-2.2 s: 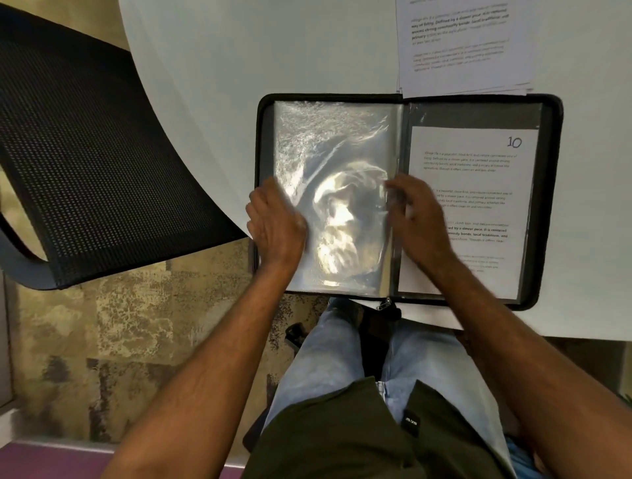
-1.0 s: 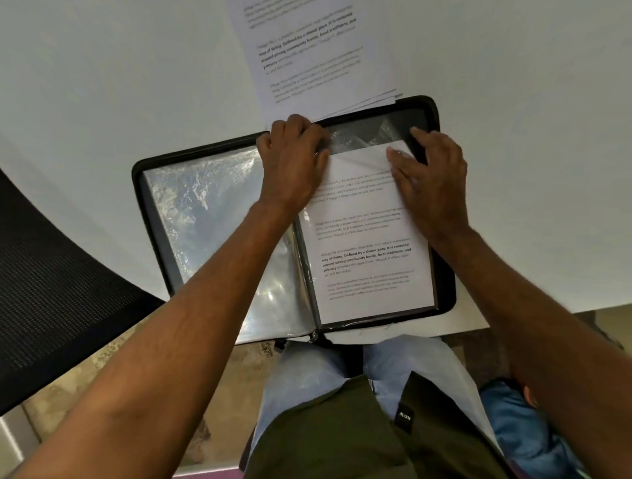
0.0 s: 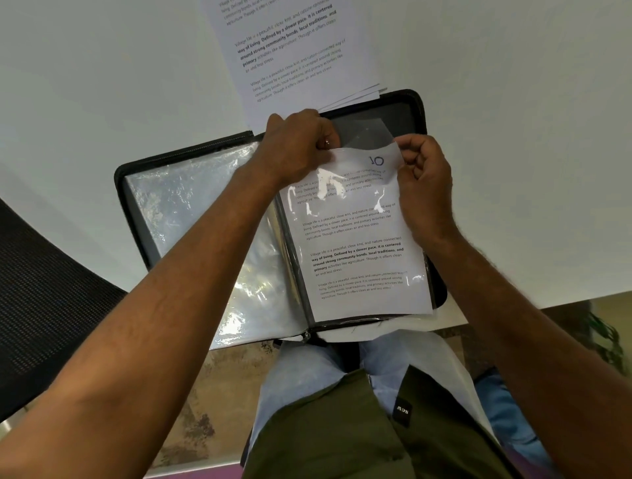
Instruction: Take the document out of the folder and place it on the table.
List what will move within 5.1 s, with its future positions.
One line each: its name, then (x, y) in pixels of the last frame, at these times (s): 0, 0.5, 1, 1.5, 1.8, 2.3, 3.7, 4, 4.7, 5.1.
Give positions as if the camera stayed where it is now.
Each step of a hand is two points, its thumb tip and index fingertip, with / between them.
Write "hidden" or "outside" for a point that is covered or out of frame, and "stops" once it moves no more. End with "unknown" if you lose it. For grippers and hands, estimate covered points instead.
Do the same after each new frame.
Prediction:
black zip folder with clear sleeves: (282, 223) (282, 223) (282, 223) (282, 223) (282, 223) (282, 223) (284, 239) (285, 240) (277, 239) (275, 237)
printed sheet numbered 10: (357, 232) (340, 173) (319, 91) (319, 109) (293, 39) (277, 2) (291, 34) stops
left hand: (333, 153)/(336, 148) (315, 76)/(314, 79) outside (264, 111)/(256, 123) (235, 67)/(234, 80) (217, 21)/(208, 6) (192, 280)/(184, 281) (202, 283)/(198, 288) (293, 269)/(292, 248) (383, 268)/(363, 236)
right hand: (402, 165)/(401, 145) (396, 176)/(403, 152) (395, 179)/(402, 155) (392, 176)/(400, 153) (393, 177)/(396, 154) (394, 178)/(398, 154) (380, 282)/(421, 240) (379, 286)/(419, 244) (395, 290)/(424, 245) (416, 271)/(436, 238)

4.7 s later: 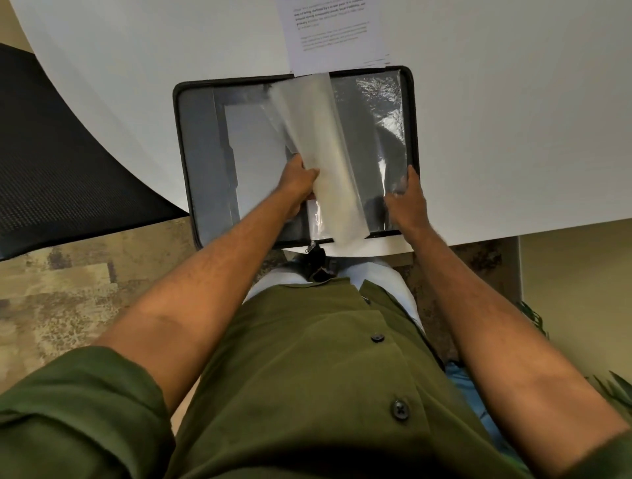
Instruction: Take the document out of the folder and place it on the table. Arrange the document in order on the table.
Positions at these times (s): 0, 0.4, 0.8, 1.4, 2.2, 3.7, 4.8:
black zip folder with clear sleeves: (299, 160) (298, 158) (296, 158) (299, 173) stops
stack of numbered printed sheets: (331, 18) (331, 18) (331, 18) (331, 18) outside outside (390, 87)
left hand: (316, 171)/(315, 160) (386, 167)/(370, 154) (390, 174)/(379, 170) (323, 79)/(316, 74) (309, 6)/(293, 15) outside (354, 116)/(360, 94)
right hand: (390, 197)/(412, 167) (406, 181)/(419, 164) (408, 182)/(412, 161) (403, 89)/(409, 70) (372, 29)/(390, 10) (390, 14)/(403, 1) (439, 135)/(442, 112)

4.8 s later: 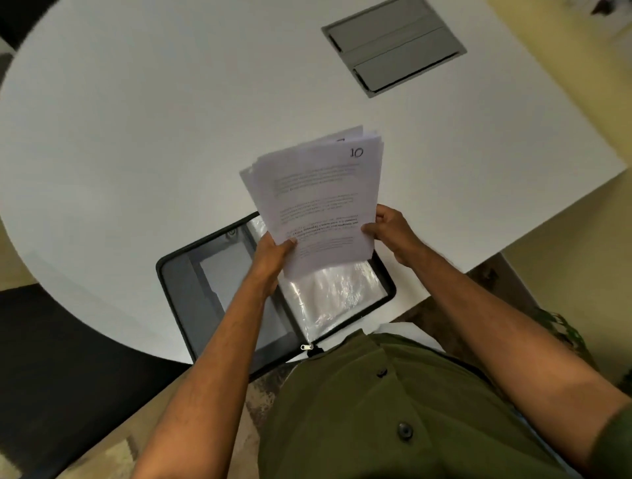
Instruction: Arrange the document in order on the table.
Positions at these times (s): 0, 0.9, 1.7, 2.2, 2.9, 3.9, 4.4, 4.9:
stack of numbered printed sheets: (318, 204) (432, 185) (421, 179) (319, 200) (222, 251) (189, 262) (185, 270) (168, 266)
printed sheet numbered 2: hidden hidden hidden hidden hidden (246, 217) (257, 231) (221, 232)
left hand: (298, 241)/(296, 225) (395, 202)/(393, 185) (382, 193)/(381, 189) (281, 221)/(277, 212) (186, 273)/(189, 256) (158, 289)/(159, 268) (154, 301)/(157, 279) (152, 297)/(153, 277)
right hand: (367, 228)/(361, 211) (469, 194)/(469, 179) (455, 189)/(455, 181) (363, 189)/(363, 196) (269, 204)/(262, 190) (247, 210)/(250, 208) (226, 224)/(230, 220) (220, 198)/(223, 198)

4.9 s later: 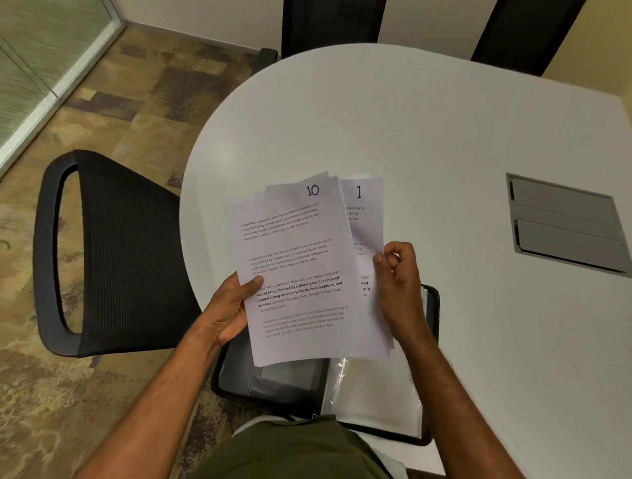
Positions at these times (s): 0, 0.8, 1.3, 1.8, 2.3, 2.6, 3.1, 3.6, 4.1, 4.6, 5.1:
stack of numbered printed sheets: (296, 272) (271, 260) (267, 268) (265, 274) (256, 294) (268, 303) (311, 280) (314, 250) (320, 231) (323, 237) (333, 248)
printed sheet numbered 1: (355, 252) (349, 209) (337, 203) (331, 187) (329, 182) stops
printed sheet numbered 2: (344, 274) (303, 248) (300, 254) (302, 262) (296, 279) (310, 290) (353, 275) (385, 221) (401, 205) (396, 204) (397, 198)
printed sheet numbered 3: hidden hidden hidden hidden hidden hidden (327, 221) (335, 185) (346, 166) (348, 171) (357, 226)
left hand: (262, 282)/(270, 266) (243, 271)/(246, 263) (242, 275)/(245, 268) (242, 283)/(245, 273) (231, 311)/(235, 299) (242, 314)/(247, 301) (286, 305)/(290, 293) (292, 269)/(295, 259) (300, 246)/(304, 235) (302, 251)/(306, 244) (305, 273)/(312, 264)
right hand: (379, 257)/(381, 259) (382, 202)/(385, 201) (338, 223)/(356, 207) (324, 205)/(347, 191) (321, 249)/(330, 239) (315, 293)/(327, 297) (365, 282)/(359, 288) (410, 227)/(414, 234) (421, 210)/(426, 214) (419, 212)/(436, 213) (382, 253)/(375, 262)

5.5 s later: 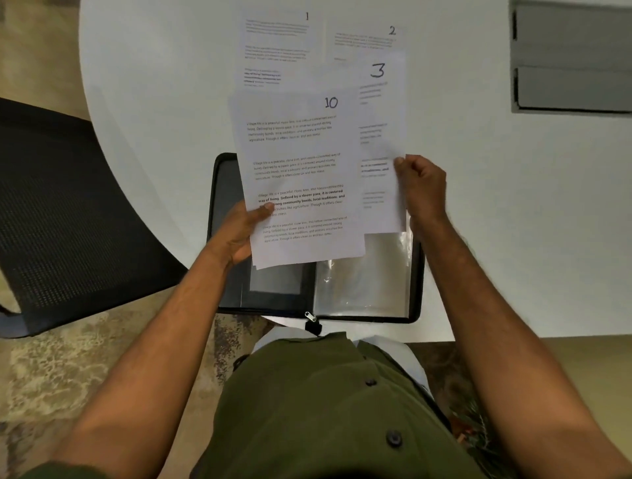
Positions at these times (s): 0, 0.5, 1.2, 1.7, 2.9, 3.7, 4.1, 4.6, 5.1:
stack of numbered printed sheets: (301, 178) (349, 164) (365, 170) (395, 175) (394, 193) (458, 149) (452, 154) (478, 158) (452, 209)
printed sheet numbered 3: (367, 148) (455, 94) (443, 89) (445, 74) stops
printed sheet numbered 4: hidden hidden hidden hidden (476, 183) (540, 80) (522, 95) (543, 85) (543, 85)
left hand: (277, 212)/(278, 197) (330, 192)/(330, 182) (352, 194)/(347, 184) (375, 211)/(372, 197) (377, 224)/(370, 208) (446, 165)/(441, 154) (441, 167)/(435, 159) (462, 180)/(460, 169) (423, 236)/(413, 219)
right hand: (401, 161)/(395, 172) (494, 115)/(493, 120) (489, 96)/(489, 99) (455, 176)/(442, 180) (495, 209)/(504, 190) (571, 110)/(574, 104) (557, 115)/(561, 108) (536, 140)/(524, 145) (515, 211)/(518, 219)

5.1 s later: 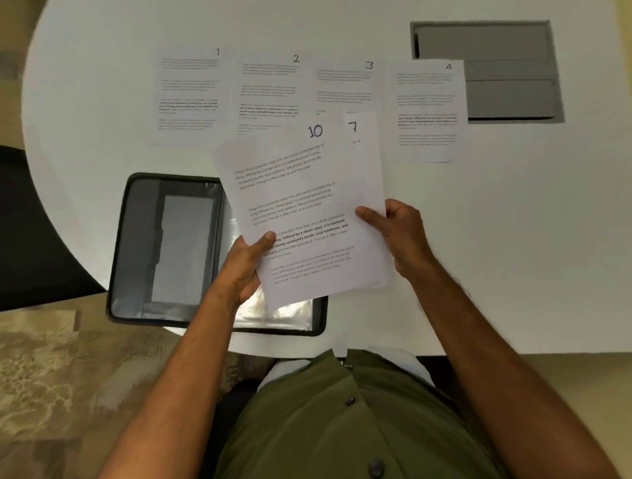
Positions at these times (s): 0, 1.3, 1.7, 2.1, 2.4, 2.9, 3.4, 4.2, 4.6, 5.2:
stack of numbered printed sheets: (301, 212) (408, 190) (421, 185) (424, 194) (421, 203) (431, 201) (434, 196) (425, 193) (427, 199) (424, 170)
printed sheet numbered 5: hidden hidden hidden hidden hidden hidden hidden (507, 177) (498, 180) (518, 129)
left hand: (277, 239)/(276, 225) (380, 218)/(370, 204) (395, 217)/(383, 203) (396, 224)/(383, 210) (397, 230)/(384, 214) (401, 228)/(397, 213) (404, 224)/(405, 209) (405, 219)/(402, 205) (407, 212)/(402, 203) (406, 180)/(401, 174)
right hand: (357, 212)/(366, 220) (486, 189)/(489, 197) (509, 190)/(501, 180) (513, 196)/(538, 175) (500, 195)/(495, 187) (496, 198)/(502, 203) (505, 187)/(510, 177) (517, 178)/(523, 172) (512, 172)/(514, 168) (549, 116)/(552, 124)

